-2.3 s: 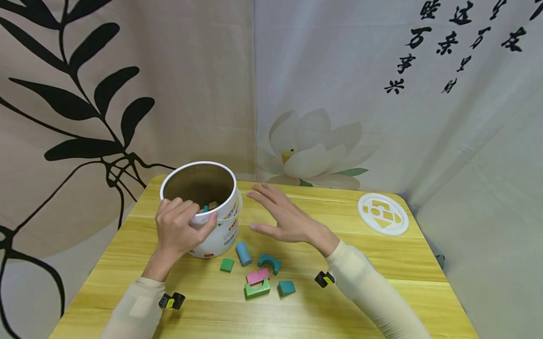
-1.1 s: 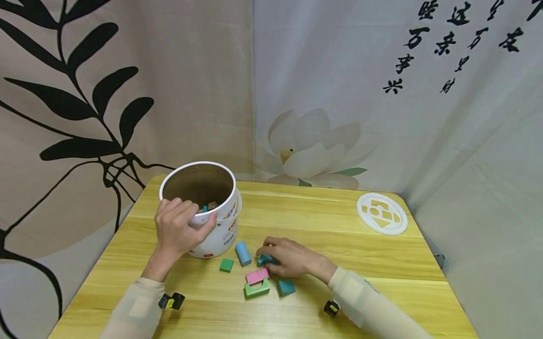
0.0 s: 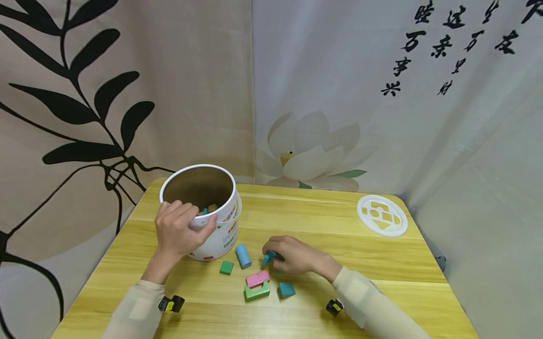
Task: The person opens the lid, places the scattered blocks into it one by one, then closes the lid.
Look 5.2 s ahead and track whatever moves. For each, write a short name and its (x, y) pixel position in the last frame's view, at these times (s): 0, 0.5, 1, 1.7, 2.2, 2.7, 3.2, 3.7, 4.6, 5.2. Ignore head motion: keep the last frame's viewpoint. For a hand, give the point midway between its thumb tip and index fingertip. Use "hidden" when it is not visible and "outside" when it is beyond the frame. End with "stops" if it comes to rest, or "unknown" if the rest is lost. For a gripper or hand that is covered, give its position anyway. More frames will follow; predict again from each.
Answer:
teal arch block: (272, 256) (276, 235) (270, 209) (239, 179) (214, 175) (202, 179) hidden hidden hidden hidden
right hand: (264, 257) (268, 236) (262, 208) (233, 180) (208, 174) (197, 177) (192, 181) (195, 180) (242, 194) (246, 230)

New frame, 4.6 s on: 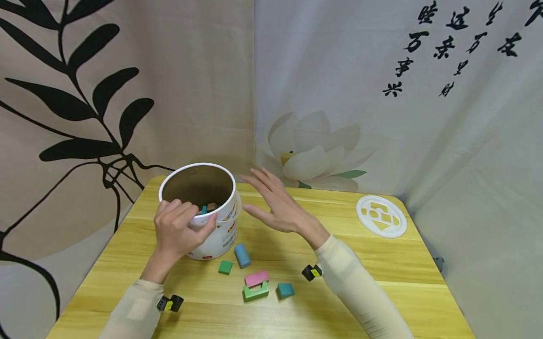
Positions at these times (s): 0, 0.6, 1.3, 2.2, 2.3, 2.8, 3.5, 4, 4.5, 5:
light blue cylinder block: (242, 255) (242, 255) (240, 253) (253, 250) (257, 246) (268, 216) (239, 185) (211, 180) (200, 183) hidden
right hand: (242, 193) (245, 230) (233, 252) (248, 249) (251, 245) (260, 217) (230, 185) (202, 180) (191, 183) (187, 183)

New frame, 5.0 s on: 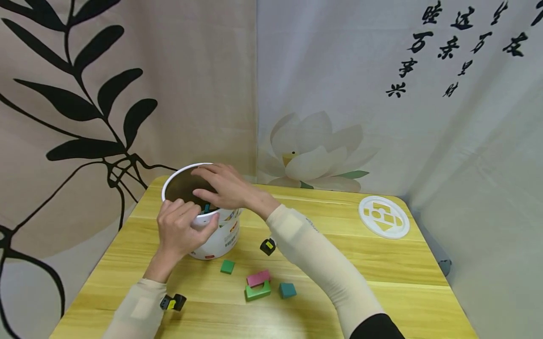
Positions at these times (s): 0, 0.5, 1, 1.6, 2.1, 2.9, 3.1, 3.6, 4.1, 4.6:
small green square block: (227, 267) (227, 267) (227, 267) (227, 267) (227, 267) (227, 267) (227, 266) (228, 270) (230, 276) (245, 244)
right hand: (190, 183) (196, 184) (219, 192) (238, 226) (226, 263) (217, 281) (220, 282) (221, 282) (226, 276) (238, 248)

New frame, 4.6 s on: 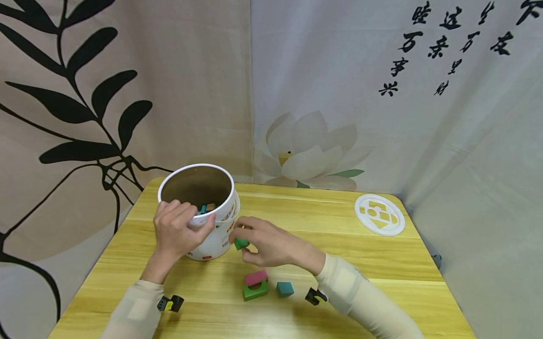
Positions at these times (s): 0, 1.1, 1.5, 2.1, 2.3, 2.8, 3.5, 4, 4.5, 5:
small green square block: (241, 243) (226, 180) (214, 178) hidden hidden hidden hidden hidden hidden hidden
teal triangular block: (284, 289) (284, 289) (284, 289) (284, 289) (284, 289) (284, 289) (284, 289) (284, 289) (286, 286) (289, 275)
right hand: (234, 247) (218, 184) (205, 181) (194, 180) (196, 181) (225, 197) (269, 256) (274, 285) (277, 290) (279, 278)

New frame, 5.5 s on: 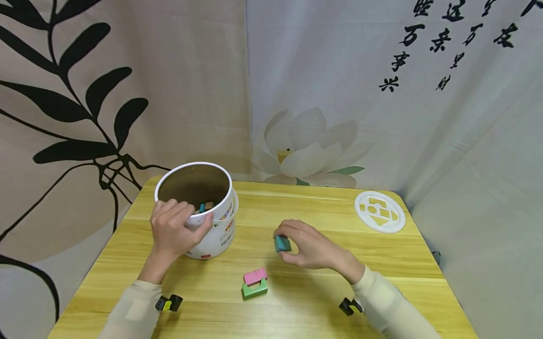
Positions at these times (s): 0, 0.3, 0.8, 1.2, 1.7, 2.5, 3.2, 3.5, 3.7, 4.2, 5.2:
teal triangular block: (282, 244) (275, 224) (246, 190) (222, 179) (204, 182) hidden hidden hidden hidden hidden hidden
right hand: (274, 247) (267, 226) (238, 192) (215, 182) (196, 183) (196, 181) (238, 214) (247, 241) (243, 261) (240, 291) (247, 295)

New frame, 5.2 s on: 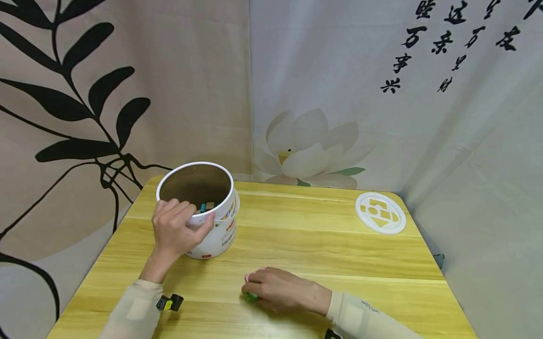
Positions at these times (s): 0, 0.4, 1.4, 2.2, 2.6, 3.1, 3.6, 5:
light green arch block: (252, 296) (257, 293) (258, 207) (214, 177) (201, 181) hidden hidden hidden
right hand: (248, 296) (252, 295) (250, 208) (205, 176) (192, 181) (187, 183) (189, 185) (244, 247)

